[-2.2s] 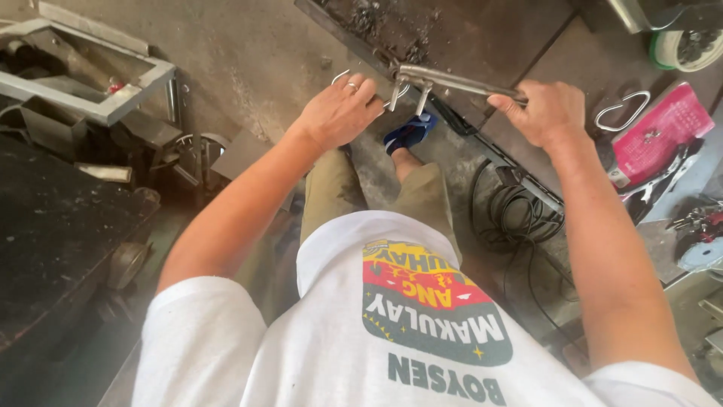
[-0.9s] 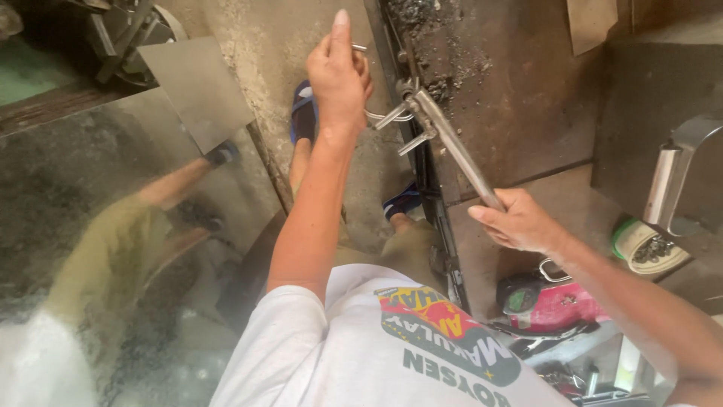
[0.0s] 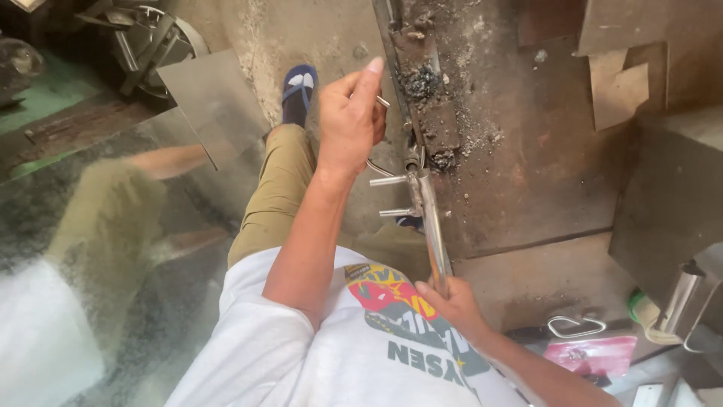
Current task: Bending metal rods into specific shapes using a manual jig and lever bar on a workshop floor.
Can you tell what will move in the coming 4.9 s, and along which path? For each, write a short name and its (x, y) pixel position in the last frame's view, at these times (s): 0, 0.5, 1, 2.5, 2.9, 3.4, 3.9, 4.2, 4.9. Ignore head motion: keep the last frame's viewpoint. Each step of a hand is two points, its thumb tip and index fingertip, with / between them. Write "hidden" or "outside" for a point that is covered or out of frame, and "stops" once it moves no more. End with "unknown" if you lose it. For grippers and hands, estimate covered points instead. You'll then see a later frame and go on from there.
steel lever bar with two pins: (436, 240) (438, 245) (403, 255) (436, 220) (401, 233) (410, 225) (410, 227) (426, 210) (474, 242)
thin bent metal rod with hooked ends: (371, 163) (368, 166) (377, 179) (382, 129) (395, 131) (396, 123) (393, 121) (389, 116) (377, 148)
left hand: (374, 65)/(368, 106) (357, 60)/(363, 106) (385, 62)/(376, 114) (357, 45)/(368, 95) (387, 49)/(384, 97) (401, 22)/(393, 84) (408, 45)/(390, 84) (417, 60)/(396, 87) (391, 69)/(375, 109)
right hand: (420, 290)/(430, 301) (418, 286)/(439, 305) (373, 293)/(383, 311) (436, 266)/(435, 294) (396, 278)/(392, 300) (392, 265)/(380, 289) (398, 261)/(381, 290) (416, 247)/(406, 269) (435, 269)/(441, 290)

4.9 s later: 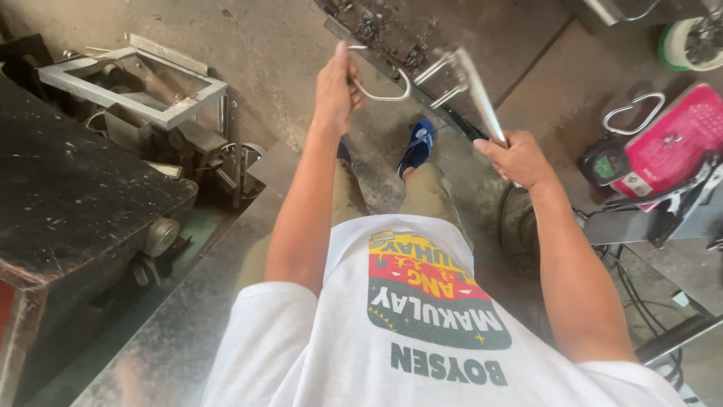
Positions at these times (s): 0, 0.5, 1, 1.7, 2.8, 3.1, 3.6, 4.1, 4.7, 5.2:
steel lever bar with two pins: (485, 110) (522, 116) (538, 92) (602, 123) (516, 62) (512, 66) (567, 83) (542, 92) (524, 94) (533, 94)
thin bent metal rod with hooked ends: (369, 94) (438, 74) (464, 87) (530, 131) (476, 70) (463, 76) (470, 74) (471, 72) (466, 65) (467, 64)
left hand: (343, 49)/(353, 75) (410, 87)/(424, 83) (441, 107)/(449, 99) (476, 142)/(503, 122) (468, 106)/(468, 111) (457, 105)/(461, 111) (461, 107)/(465, 112) (463, 108)/(467, 113) (464, 101)/(468, 103) (462, 102)/(463, 107)
right hand: (475, 148)/(495, 162) (502, 155)/(512, 171) (502, 122)/(497, 134) (581, 148)/(555, 164) (483, 85)/(474, 100) (487, 91)/(483, 112) (578, 114)/(593, 118) (564, 107)/(577, 101) (546, 118)/(556, 107) (553, 114)/(565, 104)

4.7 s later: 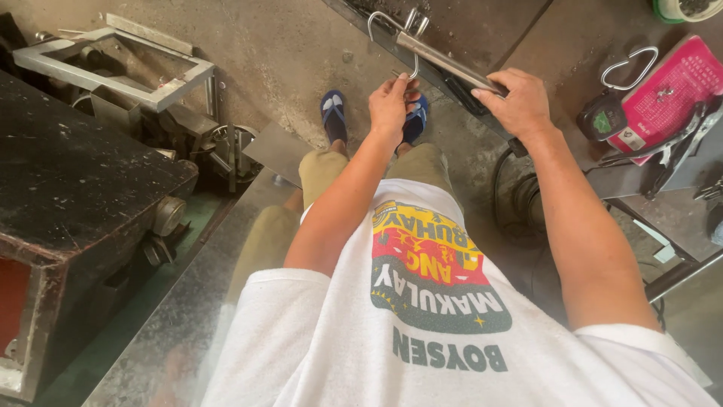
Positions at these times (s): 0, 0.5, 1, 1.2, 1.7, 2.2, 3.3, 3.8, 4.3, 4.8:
steel lever bar with two pins: (456, 69) (465, 69) (444, 86) (449, 84) (453, 81) (449, 81) (511, 28) (459, 40) (460, 34) (465, 23)
thin bent metal rod with hooked ends: (404, 38) (406, 37) (406, 42) (417, 31) (421, 17) (405, 19) outside outside outside outside
left hand: (404, 76)/(411, 79) (402, 77)/(406, 82) (401, 84)/(405, 89) (414, 86)/(408, 80) (412, 78)/(414, 74) (404, 95)/(404, 91) (459, 31)/(445, 29) (389, 18)/(381, 12) outside/(388, 20) outside/(386, 21)
right hand: (476, 93)/(489, 82) (483, 89)/(496, 78) (455, 117)/(468, 116) (461, 112)/(474, 115) (460, 99)/(477, 117) (446, 88)/(470, 119) (497, 40)/(520, 75) (444, 38)/(472, 82) (452, 44)/(481, 79) (457, 35)/(490, 64)

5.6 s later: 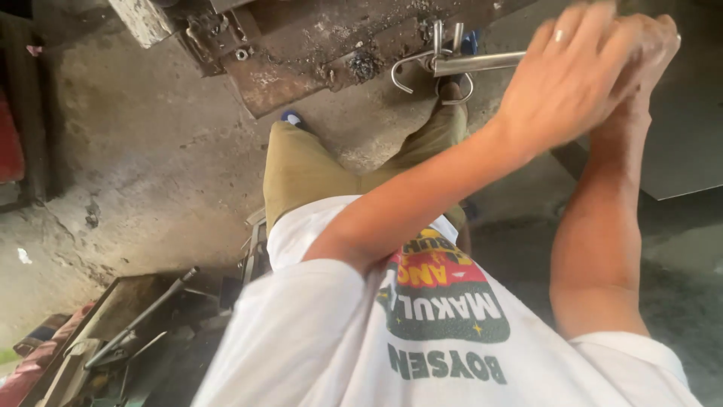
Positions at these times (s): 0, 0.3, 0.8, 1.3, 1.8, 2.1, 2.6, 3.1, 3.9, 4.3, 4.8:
steel lever bar with two pins: (531, 59) (537, 66) (540, 64) (531, 71) (502, 104) (492, 109) (491, 118) (492, 114) (517, 103) (512, 100) (506, 102)
thin bent metal rod with hooked ends: (429, 68) (429, 68) (429, 68) (429, 68) (417, 81) (396, 98) (403, 99) (400, 96) (424, 84) (416, 87) (415, 87)
left hand: (634, 71)/(623, 44) (640, 60)/(580, 74) (637, 83)/(577, 78) (616, 113)/(567, 95) (433, 117)/(415, 111) (419, 118)/(431, 127) (424, 119)/(435, 131) (421, 115)/(436, 127) (414, 103)/(409, 116) (392, 92)/(391, 106) (394, 87)/(395, 114)
right hand: (555, 75)/(597, 79) (587, 62)/(603, 79) (590, 66)/(596, 87) (574, 82)/(574, 103) (492, 119)/(541, 127) (487, 123)/(538, 127) (489, 135)/(535, 138) (484, 130)/(533, 137) (515, 120)/(560, 123) (510, 119)/(561, 121) (505, 117)/(553, 120)

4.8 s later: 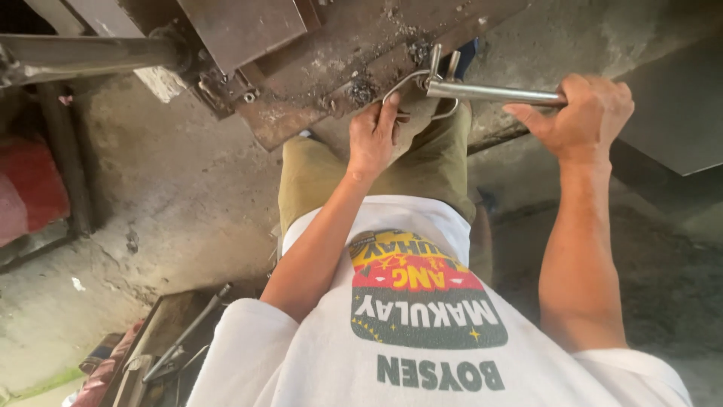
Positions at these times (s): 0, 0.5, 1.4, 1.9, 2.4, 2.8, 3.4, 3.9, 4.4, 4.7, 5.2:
steel lever bar with two pins: (517, 96) (519, 85) (511, 86) (507, 81) (505, 98) (580, 55) (449, 30) (438, 22) (525, 64) (523, 63) (500, 71)
thin bent metal rod with hooked ends: (419, 90) (428, 57) (428, 57) (428, 57) (428, 68) (438, 79) (409, 85) (416, 80) (413, 77) stops
left hand: (396, 93)/(401, 119) (619, 106)/(586, 78) (578, 145)/(551, 110) (563, 134)/(549, 102) (399, 79)/(409, 92) (407, 91)/(420, 96) (420, 133)/(410, 127) (379, 98)/(392, 104) (375, 94)/(383, 98) stops
right hand: (517, 112)/(570, 109) (566, 89)/(570, 102) (550, 106)/(553, 128) (546, 102)/(546, 121) (500, 115)/(541, 131) (559, 101)/(572, 132) (432, 93)/(435, 98) (433, 74)/(445, 79) (551, 77)/(573, 85) (551, 67)/(571, 74) (520, 65)/(549, 81)

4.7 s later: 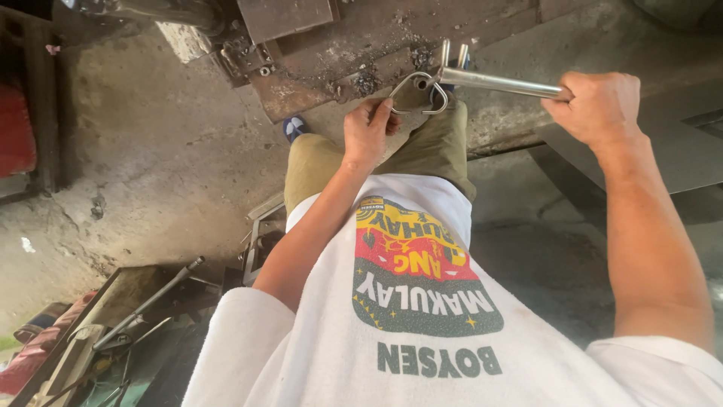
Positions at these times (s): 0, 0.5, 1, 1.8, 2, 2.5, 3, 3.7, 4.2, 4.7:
steel lever bar with two pins: (523, 87) (503, 93) (483, 119) (478, 123) (476, 122) (484, 107) (492, 101) (484, 96) (473, 116) (477, 14)
thin bent metal rod with hooked ends: (418, 93) (415, 91) (412, 91) (411, 90) (417, 77) (417, 77) (417, 77) (417, 77) (402, 92) (397, 93)
left hand: (386, 100)/(392, 104) (386, 100)/(392, 104) (387, 95)/(394, 101) (388, 88)/(395, 99) (403, 111)/(397, 129) (546, 142)/(514, 134) (522, 125)/(509, 124) (517, 124)/(503, 114) (393, 82)/(397, 100) (382, 95)/(394, 109)
right hand: (548, 94)/(565, 101) (521, 89)/(546, 105) (500, 136)/(513, 139) (502, 133)/(511, 149) (504, 130)/(512, 148) (514, 135)/(517, 143) (520, 127)/(520, 144) (513, 124)/(509, 137) (500, 120)/(508, 136) (516, 35)/(530, 27)

